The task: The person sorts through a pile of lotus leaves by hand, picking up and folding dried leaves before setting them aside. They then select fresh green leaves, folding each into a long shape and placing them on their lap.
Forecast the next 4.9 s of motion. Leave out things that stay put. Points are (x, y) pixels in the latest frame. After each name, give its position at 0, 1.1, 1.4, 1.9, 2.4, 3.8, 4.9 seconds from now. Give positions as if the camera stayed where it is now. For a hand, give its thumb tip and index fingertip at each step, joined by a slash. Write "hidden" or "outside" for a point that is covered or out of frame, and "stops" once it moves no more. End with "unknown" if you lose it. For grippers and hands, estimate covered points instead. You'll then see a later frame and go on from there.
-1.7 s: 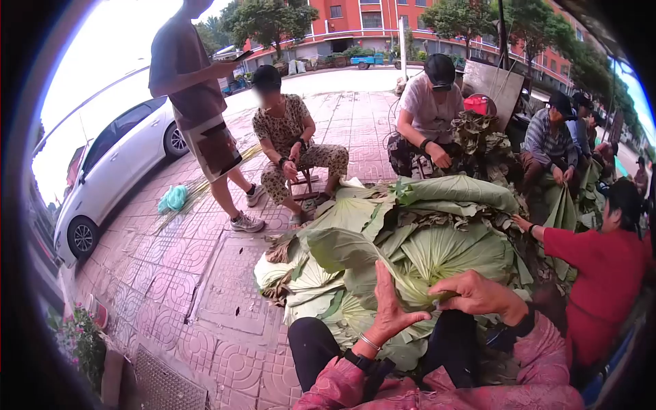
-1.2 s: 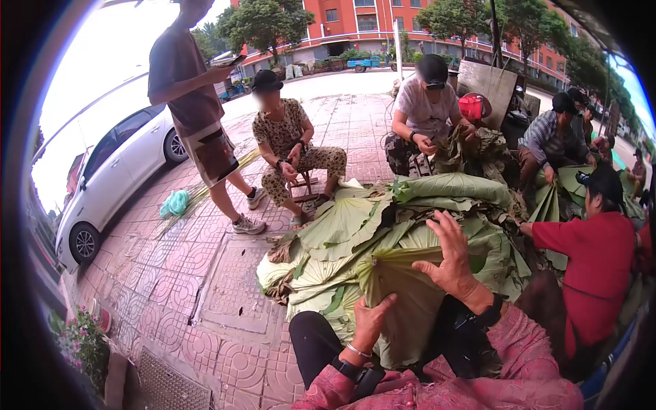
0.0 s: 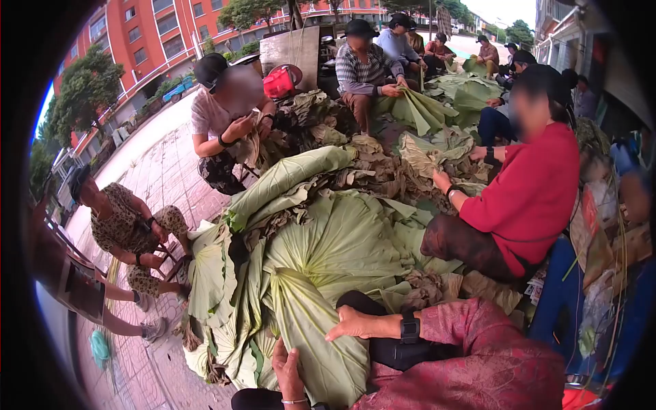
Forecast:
green lotus leaf: hidden (317, 256) (317, 256) (317, 256) (311, 247) (249, 362) (258, 336)
left hand: (294, 350)/(287, 336) (302, 356)/(299, 347) (288, 351)/(285, 343) (300, 319)/(299, 313) (304, 261)/(306, 264) (251, 380)/(254, 370) (317, 381)/(306, 356)
right hand: (326, 335)/(327, 327) (336, 308)/(332, 297) (335, 310)/(330, 301) (332, 311)/(326, 302) (331, 306)/(327, 299) (295, 346)/(275, 342) (284, 340)/(266, 329)

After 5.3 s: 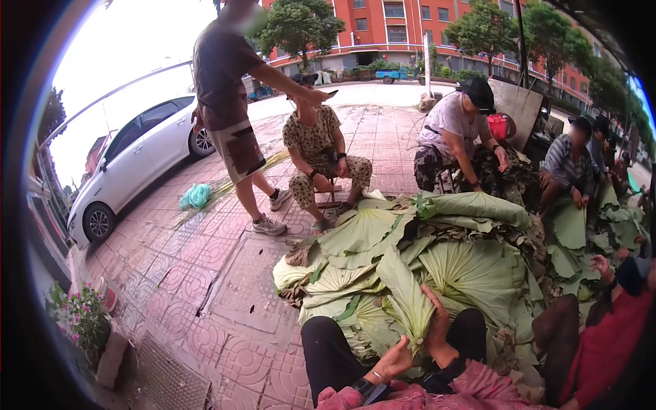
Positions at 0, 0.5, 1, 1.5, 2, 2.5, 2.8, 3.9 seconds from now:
green lotus leaf: (406, 294) (384, 310) (388, 312) (389, 317) (408, 322) (453, 321) (584, 208) hidden
left hand: (408, 338)/(422, 337) (377, 318)/(392, 310) (374, 316)/(392, 308) (374, 323)/(392, 316) (389, 328)/(401, 324) (374, 336)/(389, 336) (376, 335)/(390, 337) (388, 338)/(397, 338)
right hand: (423, 305)/(425, 288) (413, 325)/(408, 310) (422, 352)/(420, 336) (429, 358)/(430, 342) (437, 334)/(436, 326) (469, 316)/(461, 316) (585, 232)/(592, 235) (469, 314)/(472, 307)

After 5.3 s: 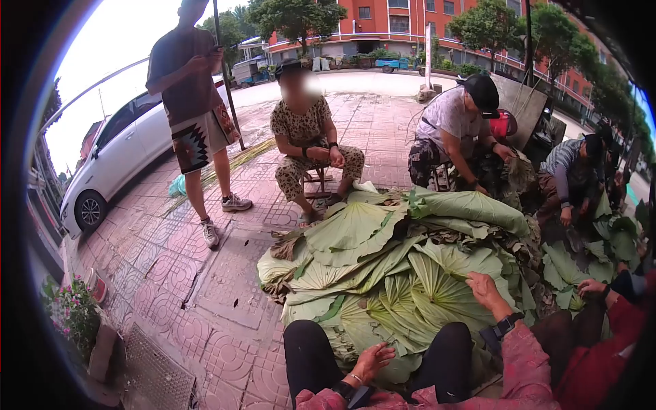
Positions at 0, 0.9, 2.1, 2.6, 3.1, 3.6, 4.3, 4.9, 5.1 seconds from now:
green lotus leaf: (453, 279) (419, 324) (413, 327) (379, 326) (395, 324) (577, 222) hidden hidden hidden
green lotus leaf: hidden hidden (471, 282) (471, 282) (471, 282) (471, 282) (471, 282) (449, 275) (439, 290)
left hand: (378, 345)/(386, 344) (410, 355)/(397, 327) (409, 366)/(397, 326) (386, 336)/(388, 329) (389, 338)/(393, 332) (390, 340)/(392, 338) (385, 339)/(386, 338) (384, 337)/(380, 327) (392, 321)/(370, 292)
right hand: (470, 283)/(470, 279) (415, 322)/(412, 311) (417, 336)/(415, 321) (406, 364)/(405, 328) (416, 357)/(417, 335) (527, 283)/(538, 279) (447, 307)/(446, 290) (477, 277)/(476, 267) (479, 291)/(474, 279)

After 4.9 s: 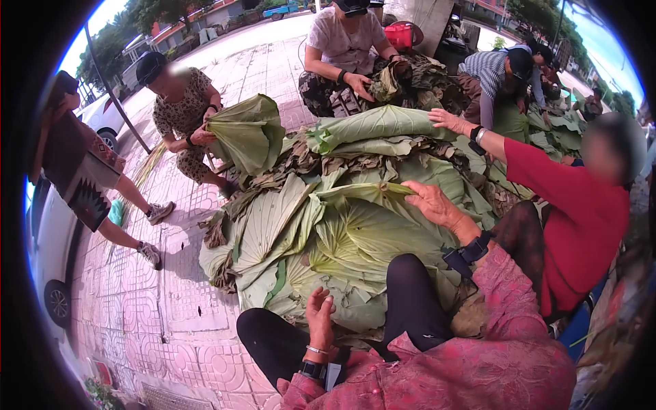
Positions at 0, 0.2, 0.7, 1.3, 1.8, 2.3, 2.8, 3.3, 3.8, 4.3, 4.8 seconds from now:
green lotus leaf: (371, 210) (359, 236) (341, 300) (370, 307) (371, 277) (375, 288) (362, 323) (360, 309) (320, 290) (298, 301) (385, 212)
left hand: (330, 299)/(322, 288) (324, 284)/(284, 262) (297, 287)/(296, 274) (358, 306)/(307, 259) (353, 292)/(345, 290) (363, 307)/(355, 310) (358, 322)/(347, 323) (359, 330)/(336, 293) (320, 318)/(320, 310) (307, 306)/(304, 298) (304, 311)/(307, 297)
right hand: (407, 202)/(402, 191) (410, 223)/(400, 210) (392, 274)/(370, 265) (386, 291)/(364, 286) (392, 267)/(399, 231) (391, 243)/(415, 209) (384, 297)/(354, 293) (370, 304)/(359, 283) (369, 305)/(357, 264) (341, 348)/(328, 315) (410, 253)/(401, 232)

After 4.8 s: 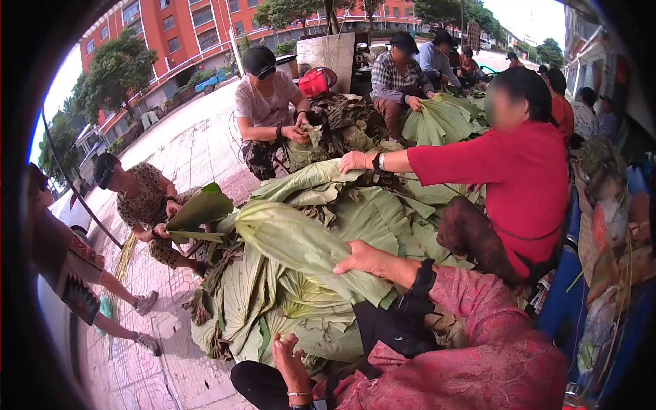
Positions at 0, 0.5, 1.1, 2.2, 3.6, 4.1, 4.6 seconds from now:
green lotus leaf: (305, 246) (430, 118) hidden hidden hidden hidden hidden
green lotus leaf: (367, 223) (367, 223) (367, 223) (329, 250) (297, 340) (276, 311) (290, 332)
left hand: (277, 345)/(279, 335) (293, 339)/(292, 333) (306, 338)/(305, 333) (300, 336)/(298, 327) (282, 344)/(289, 329) (289, 345)/(278, 325) (295, 340)/(289, 331)
right hand: (337, 271)/(328, 258) (383, 214)/(385, 203) (350, 273)/(350, 259) (318, 227)/(322, 220) (276, 310)/(294, 312) (270, 263)/(279, 275) (287, 292)/(293, 284)

